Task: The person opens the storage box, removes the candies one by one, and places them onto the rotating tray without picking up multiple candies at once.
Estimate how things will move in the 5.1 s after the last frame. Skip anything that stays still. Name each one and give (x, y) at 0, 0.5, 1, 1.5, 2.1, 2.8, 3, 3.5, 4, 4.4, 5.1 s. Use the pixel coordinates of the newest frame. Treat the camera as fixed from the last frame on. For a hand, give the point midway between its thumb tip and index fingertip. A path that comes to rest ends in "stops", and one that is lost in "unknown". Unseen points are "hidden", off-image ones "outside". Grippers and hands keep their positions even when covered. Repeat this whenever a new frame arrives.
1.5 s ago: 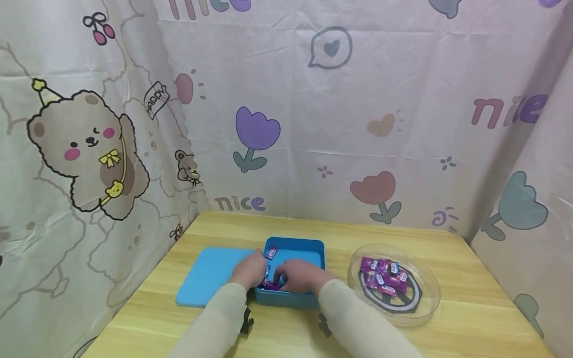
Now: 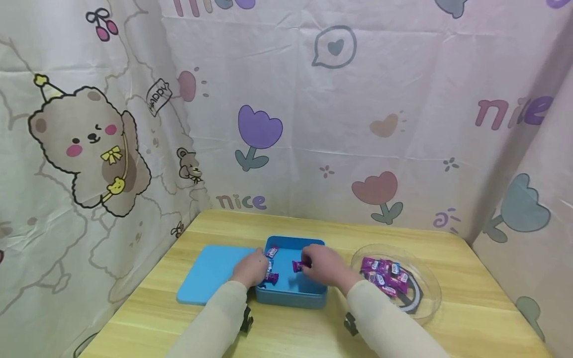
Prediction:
purple wrapped candy: (299, 266) (327, 259) (362, 270) (377, 287) (381, 291) (386, 295) stops
purple wrapped candy: (270, 278) (270, 278) (270, 278) (270, 278) (270, 278) (270, 278) (270, 278) (270, 278) (271, 278) (273, 275) (289, 274)
right hand: (295, 271) (323, 265) (362, 278) (379, 296) (367, 285) (294, 272) (282, 273) (267, 276) (263, 282) (268, 281) (284, 276)

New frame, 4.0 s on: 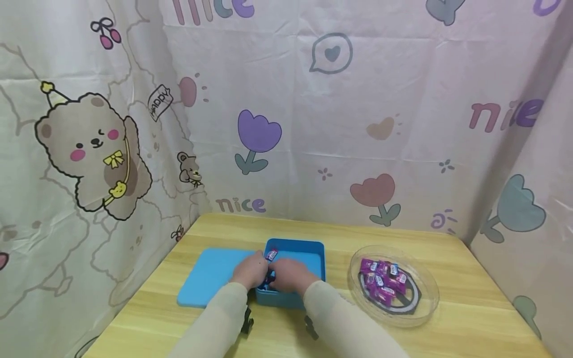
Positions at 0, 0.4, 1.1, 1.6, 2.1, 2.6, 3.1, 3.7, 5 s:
purple wrapped candy: (270, 279) (272, 276) (288, 276) (322, 263) (363, 275) (395, 287) (400, 298) hidden (406, 301)
right hand: (263, 284) (268, 283) (283, 278) (317, 268) (362, 281) (392, 295) (397, 303) (390, 294) (298, 268)

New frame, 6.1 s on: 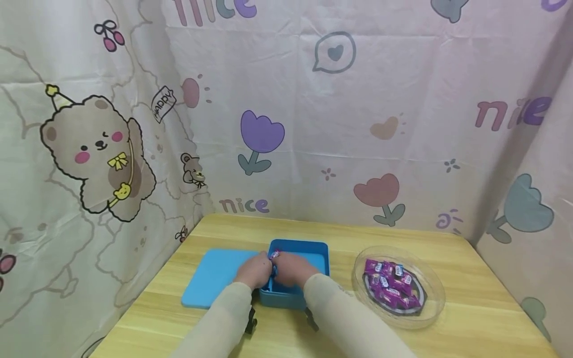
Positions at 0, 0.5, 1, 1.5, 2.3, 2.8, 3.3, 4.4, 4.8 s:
purple wrapped candy: (273, 270) hidden hidden hidden hidden (319, 266) (352, 265) (366, 278) (365, 281)
right hand: (267, 272) (267, 273) (272, 274) (278, 277) (284, 279) (310, 273) (345, 270) (361, 280) (355, 270)

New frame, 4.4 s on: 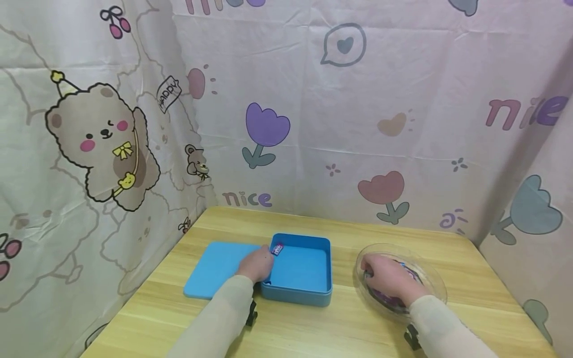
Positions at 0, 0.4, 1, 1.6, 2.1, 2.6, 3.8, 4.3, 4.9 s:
purple wrapped candy: (278, 249) (278, 249) (278, 249) (278, 249) (277, 250) hidden (301, 282) (302, 284) (324, 259)
right hand: (362, 277) (356, 267) (324, 253) (289, 253) (272, 254) (268, 259) (299, 291) (297, 292) (323, 262)

